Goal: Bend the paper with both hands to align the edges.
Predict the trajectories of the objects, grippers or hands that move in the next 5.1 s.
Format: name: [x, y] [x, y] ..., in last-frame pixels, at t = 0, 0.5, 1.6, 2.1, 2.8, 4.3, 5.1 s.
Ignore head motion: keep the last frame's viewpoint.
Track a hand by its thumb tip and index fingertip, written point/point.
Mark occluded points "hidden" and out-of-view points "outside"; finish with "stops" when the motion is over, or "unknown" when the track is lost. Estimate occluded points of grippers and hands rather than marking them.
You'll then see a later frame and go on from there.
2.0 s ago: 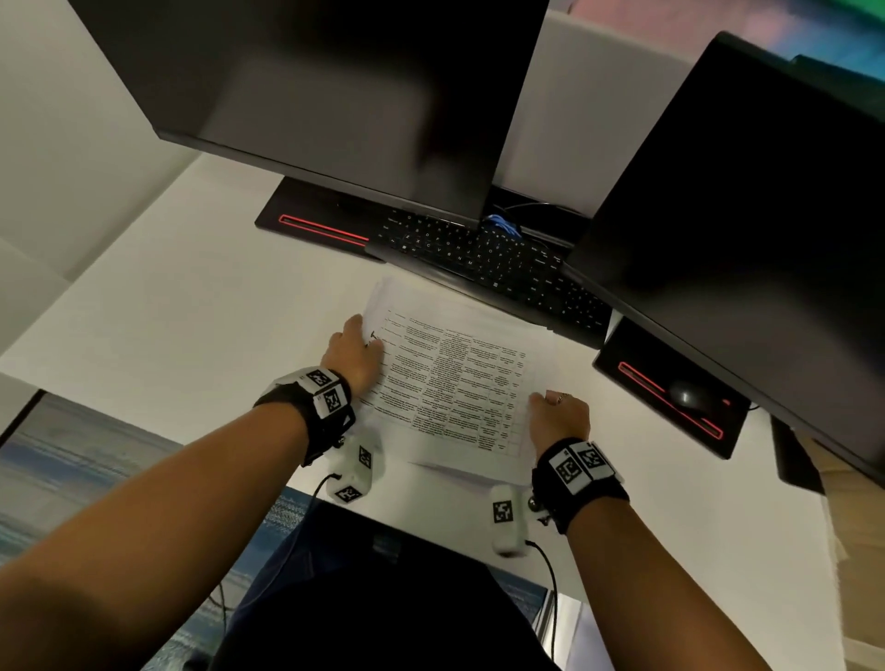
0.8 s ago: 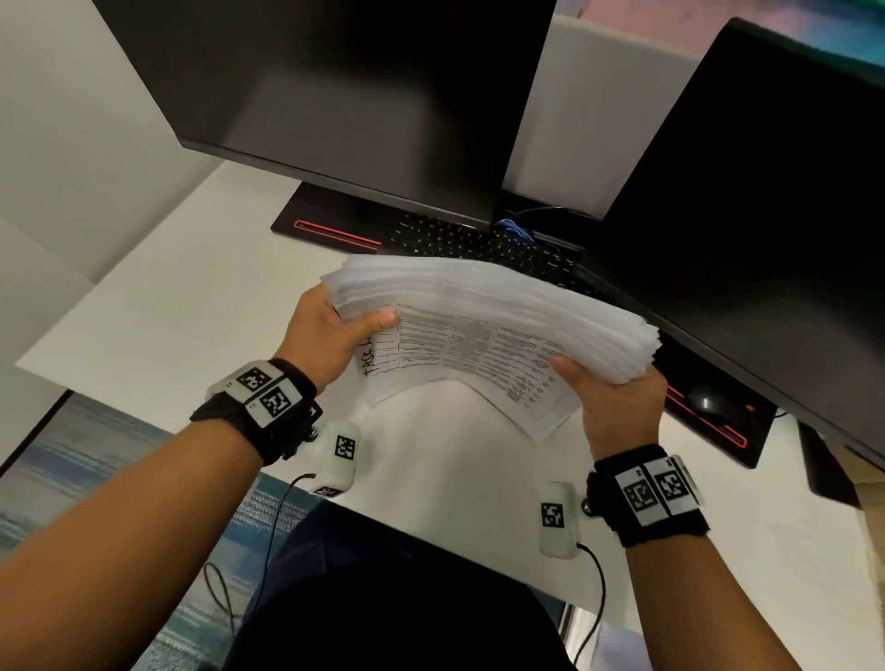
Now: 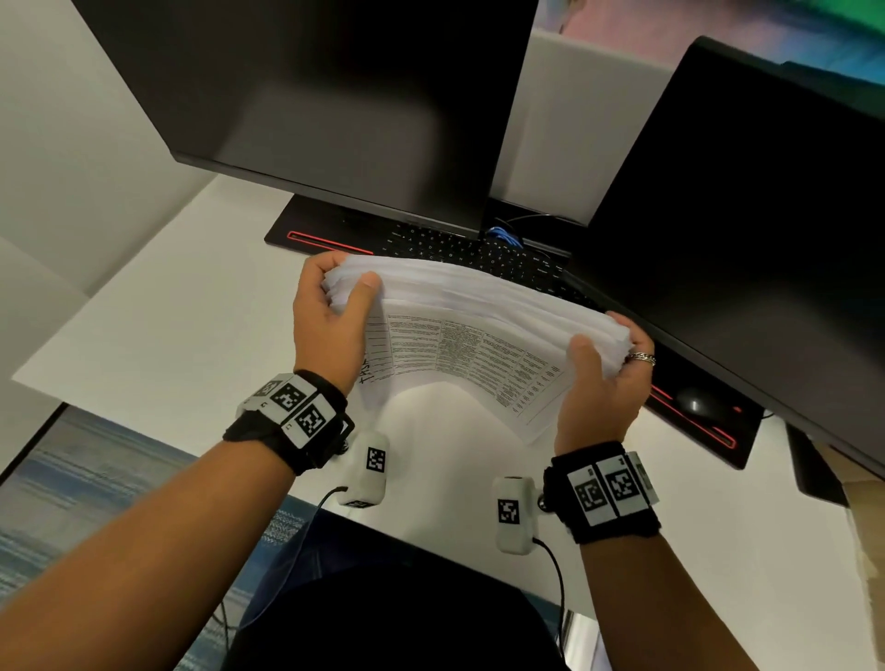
left hand: [371, 276]/[354, 265] [373, 273]/[357, 259] [358, 266]/[356, 256] [353, 266]/[356, 261] [363, 243]/[366, 251] [368, 260]/[377, 261] [360, 258]/[369, 260]
right hand: [578, 339]/[611, 314] [590, 333]/[613, 311] [591, 324]/[625, 309] [600, 337]/[629, 308] [599, 303]/[607, 303] [580, 335]/[588, 331] [604, 330]/[618, 306]

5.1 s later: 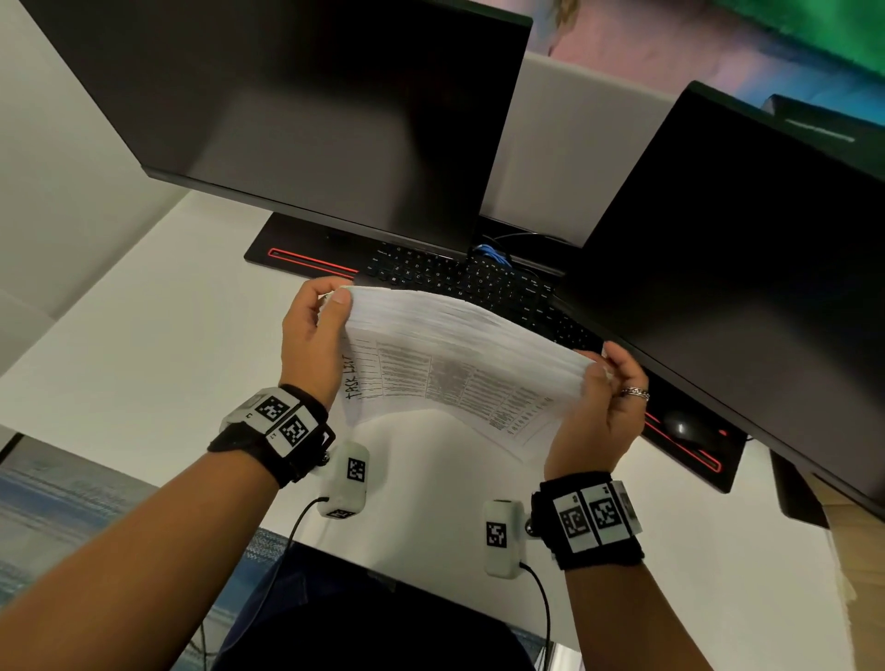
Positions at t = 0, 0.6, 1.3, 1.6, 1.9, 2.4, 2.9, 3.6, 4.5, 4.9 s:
stack of printed white paper: [456, 364] [467, 376] [466, 371] [471, 371] [468, 366] [470, 385] [471, 384] [477, 305] [484, 352] [481, 350]
left hand: [344, 292]/[354, 291] [406, 349]/[377, 316] [365, 294]/[364, 287] [359, 298]/[368, 292] [398, 344]/[376, 302] [403, 381]/[392, 349] [400, 380]/[396, 355] [391, 245]/[243, 112] [408, 275]/[405, 260] [385, 254]/[401, 231]
right hand: [594, 367]/[609, 343] [541, 400]/[584, 370] [597, 371]/[604, 351] [604, 384]/[616, 354] [538, 387]/[603, 338] [546, 398]/[594, 343] [535, 401]/[617, 340] [526, 316]/[537, 292] [569, 341]/[593, 318] [606, 335]/[597, 313]

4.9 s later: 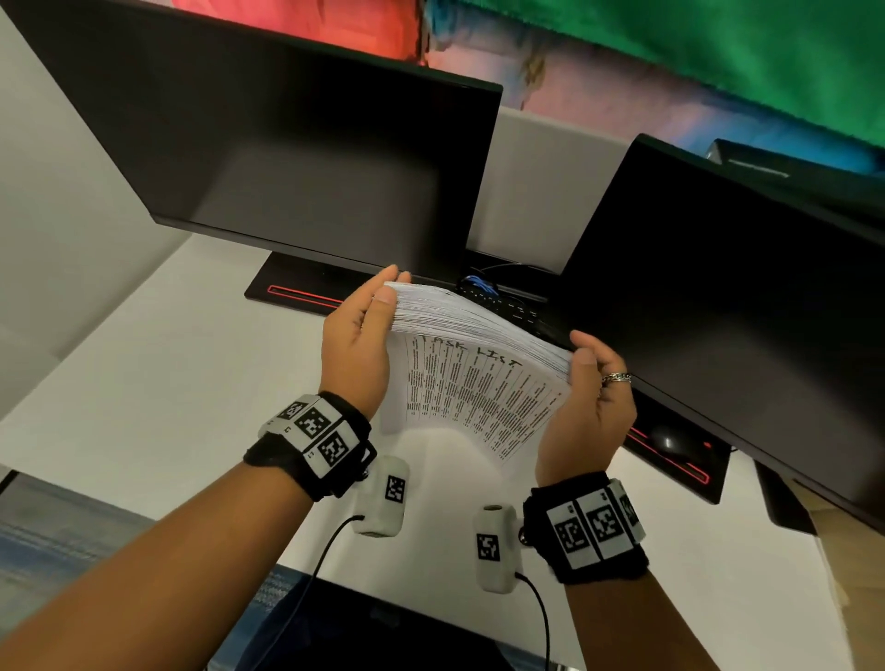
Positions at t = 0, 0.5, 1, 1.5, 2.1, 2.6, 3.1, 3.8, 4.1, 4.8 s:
stack of printed white paper: [472, 371] [474, 370] [474, 368] [479, 367] [482, 376] [480, 371] [473, 387] [475, 393] [474, 406] [445, 376]
left hand: [382, 287]/[395, 266] [406, 285]/[412, 275] [387, 279]/[396, 283] [444, 330]/[402, 275] [450, 337]/[427, 310] [451, 346]/[435, 311] [396, 305]/[402, 299] [438, 368]/[436, 334] [433, 402]/[425, 365] [427, 365]/[404, 357]
right hand: [583, 352]/[574, 333] [583, 354]/[574, 340] [582, 350]/[570, 341] [592, 353]/[580, 338] [602, 357]/[598, 334] [521, 376]/[563, 339] [579, 349]/[570, 350] [520, 396]/[540, 372] [514, 417]/[535, 388] [476, 358]/[491, 362]

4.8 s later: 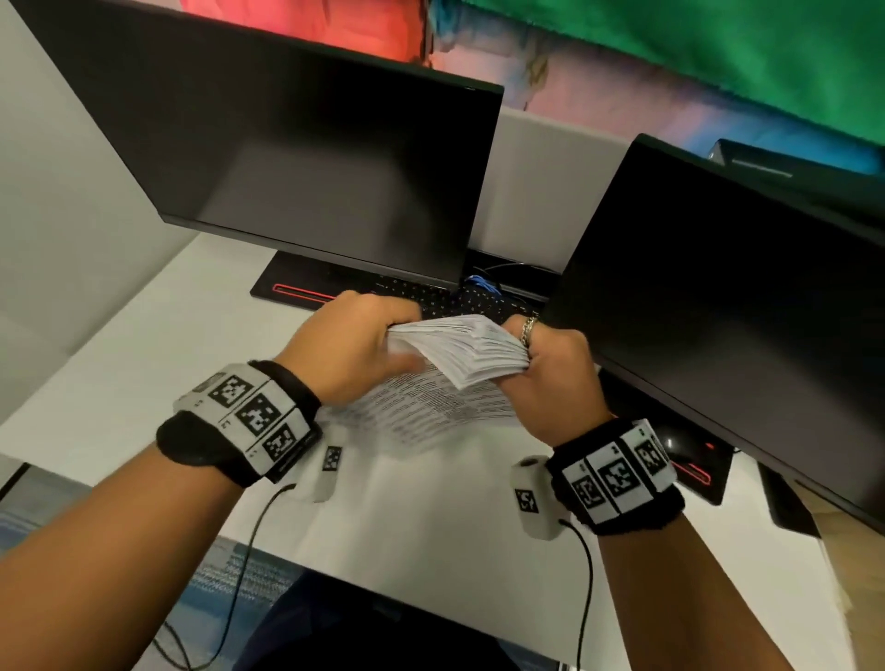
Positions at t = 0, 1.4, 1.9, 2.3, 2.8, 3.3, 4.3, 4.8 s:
stack of printed white paper: [445, 374] [482, 402] [484, 401] [486, 404] [487, 400] [486, 396] [484, 408] [491, 350]
left hand: [427, 362]/[405, 354] [378, 345]/[398, 342] [397, 342]/[401, 334] [402, 339]/[411, 337] [398, 329]/[408, 313] [396, 321]/[388, 301] [423, 398]/[402, 382] [477, 342]/[461, 330]
right hand: [476, 356]/[491, 359] [595, 396]/[606, 383] [597, 387]/[609, 378] [597, 386]/[606, 378] [605, 393]/[609, 381] [605, 399]/[624, 379] [560, 412]/[579, 404] [519, 310]/[541, 285]

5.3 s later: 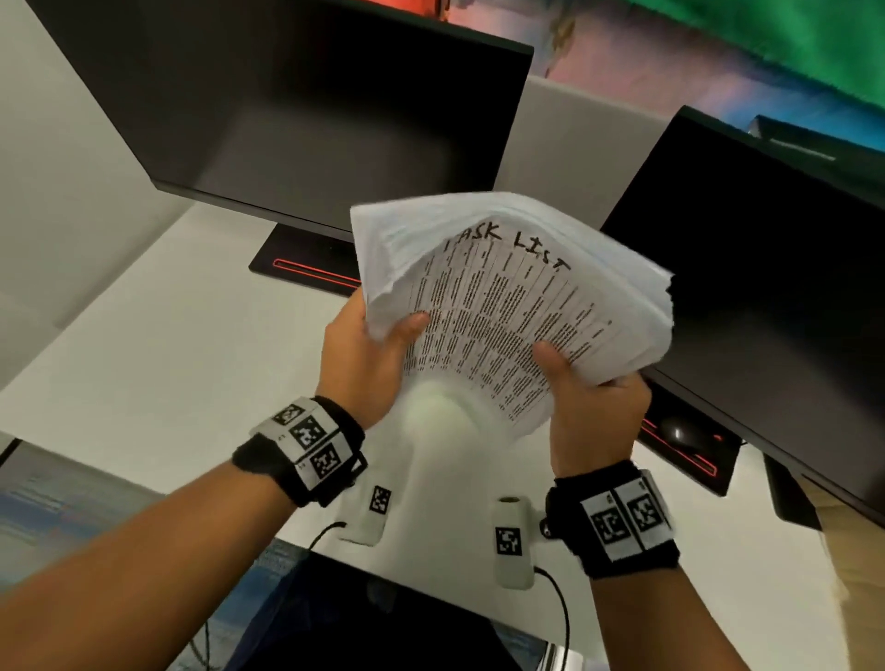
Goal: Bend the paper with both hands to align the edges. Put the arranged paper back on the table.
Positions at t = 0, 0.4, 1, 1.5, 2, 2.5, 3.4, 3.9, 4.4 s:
stack of printed white paper: [498, 307] [471, 363] [472, 360] [424, 399] [413, 419] [375, 350] [376, 344] [374, 327] [257, 357]
left hand: [423, 316]/[407, 294] [418, 346]/[388, 304] [417, 338]/[401, 303] [377, 357]/[358, 343] [349, 393]/[347, 383] [313, 344]/[302, 316] [326, 346]/[321, 293] [314, 324]/[310, 300] [225, 318]/[213, 321]
right hand: [534, 354]/[562, 327] [492, 395]/[535, 360] [498, 396]/[517, 369] [461, 400]/[476, 390] [467, 406]/[475, 392] [399, 381]/[436, 357] [401, 368]/[452, 327] [409, 354]/[423, 332] [312, 357]/[311, 364]

